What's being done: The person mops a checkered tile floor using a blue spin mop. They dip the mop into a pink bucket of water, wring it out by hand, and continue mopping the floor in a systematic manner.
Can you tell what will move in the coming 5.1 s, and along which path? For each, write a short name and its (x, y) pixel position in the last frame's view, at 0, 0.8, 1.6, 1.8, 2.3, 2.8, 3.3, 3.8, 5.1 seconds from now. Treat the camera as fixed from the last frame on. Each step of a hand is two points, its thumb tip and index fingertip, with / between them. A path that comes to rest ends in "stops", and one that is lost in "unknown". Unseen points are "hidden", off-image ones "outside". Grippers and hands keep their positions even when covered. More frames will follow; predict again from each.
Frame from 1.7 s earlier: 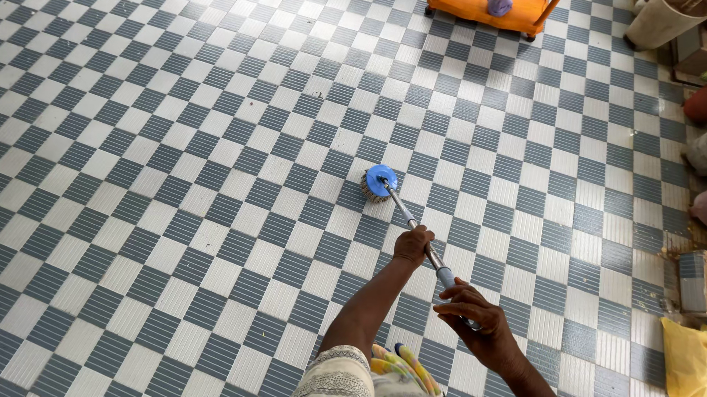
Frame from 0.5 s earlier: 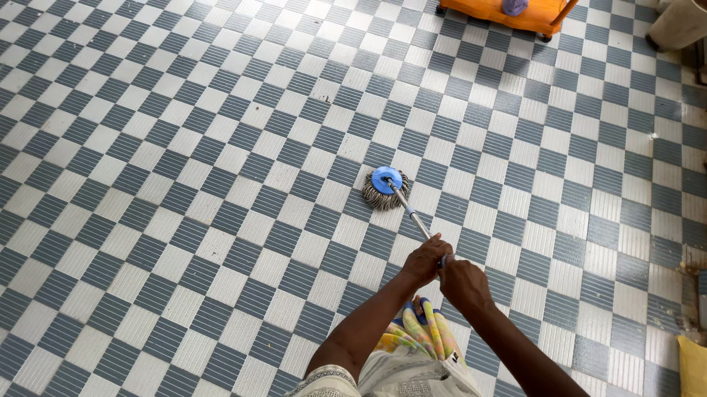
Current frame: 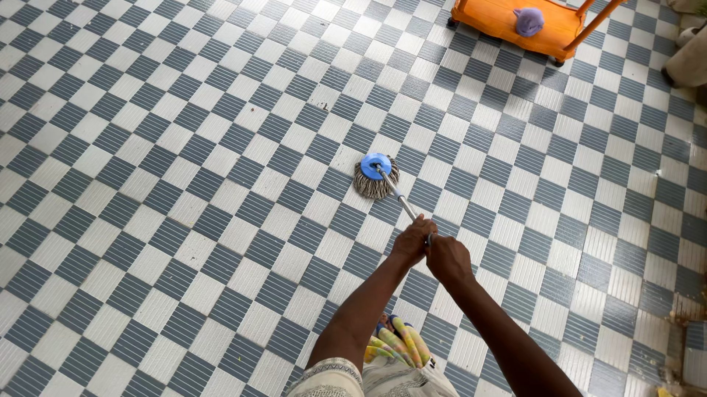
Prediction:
blue spin mop: (378, 170) (364, 161) (382, 171) (380, 159) (372, 133) (361, 154) (359, 126) (365, 163) (369, 157)
left hand: (432, 235)/(433, 233) (440, 263)/(441, 244) (454, 269)/(451, 250) (450, 248)/(449, 230) (428, 238)/(431, 219) (438, 268)/(435, 252) (421, 228)/(424, 217) (432, 263)/(430, 250) (418, 235)/(422, 223)
right hand: (427, 247)/(434, 251) (436, 266)/(436, 255) (448, 277)/(450, 265) (446, 255)/(446, 245) (424, 245)/(426, 233) (430, 278)/(434, 261) (417, 243)/(419, 227) (428, 280)/(429, 263) (416, 245)/(418, 241)

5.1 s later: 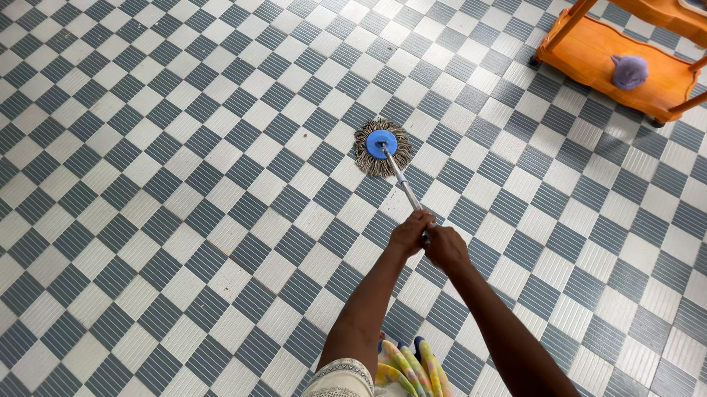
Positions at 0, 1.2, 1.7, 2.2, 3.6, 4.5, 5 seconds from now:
blue spin mop: (382, 147) (361, 158) (358, 100) (350, 145) (337, 126) (367, 150) (366, 139)
left hand: (428, 232)/(434, 220) (444, 265)/(438, 246) (411, 188)/(410, 176) (435, 269)/(432, 245) (400, 243)/(403, 224) (405, 261)/(410, 245) (411, 259)/(415, 242)
right hand: (425, 242)/(428, 239) (436, 275)/(436, 258) (410, 193)/(404, 187) (431, 280)/(426, 259) (392, 236)/(399, 225) (394, 259)/(401, 243) (402, 255)/(409, 242)

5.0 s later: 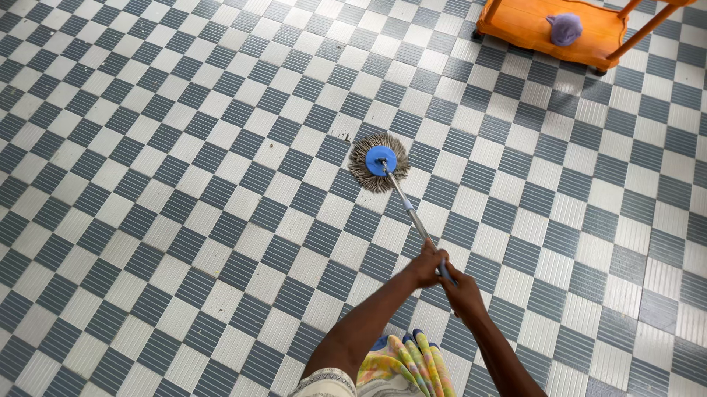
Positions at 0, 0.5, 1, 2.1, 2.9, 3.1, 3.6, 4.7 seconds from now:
blue spin mop: (382, 163) (375, 188) (365, 153) (405, 132) (376, 144) (365, 152) (379, 150) (383, 127)
left hand: (445, 278)/(447, 260) (417, 320)/(424, 297) (401, 263)/(406, 244) (428, 232)/(437, 209) (341, 221)/(338, 216) (317, 246)/(313, 230) (310, 264)/(312, 248) (294, 227)/(301, 209)
right hand: (440, 278)/(444, 262) (411, 318)/(420, 300) (388, 261)/(399, 245) (415, 222)/(424, 215) (346, 211)/(347, 206) (319, 225)/(331, 224) (324, 237)/(330, 238) (306, 198)/(319, 200)

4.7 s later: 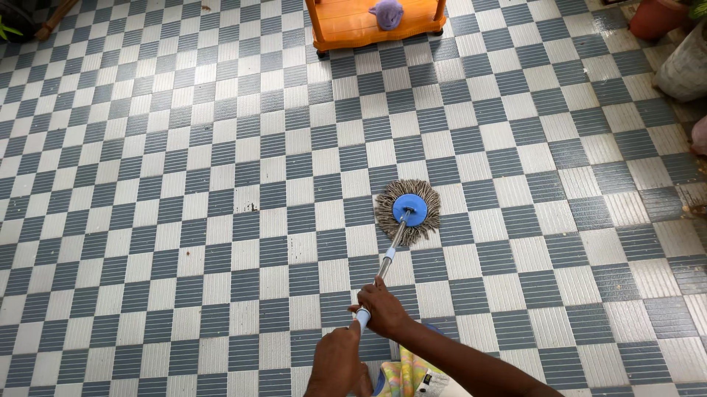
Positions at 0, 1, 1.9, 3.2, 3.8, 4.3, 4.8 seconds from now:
blue spin mop: (409, 213) (444, 139) (457, 137) (475, 143) (488, 185) (514, 169) (526, 150)
left hand: (352, 356)/(353, 330) (396, 256)/(398, 232) (407, 245)/(410, 228) (432, 241)/(434, 225) (435, 285)/(434, 270) (475, 280)/(474, 262) (495, 242)/(491, 230)
right hand: (351, 310)/(364, 307) (392, 233)/(402, 225) (404, 218)/(414, 216) (424, 219)/(435, 213) (430, 261)/(433, 250) (457, 248)/(471, 246) (482, 223)/(482, 217)

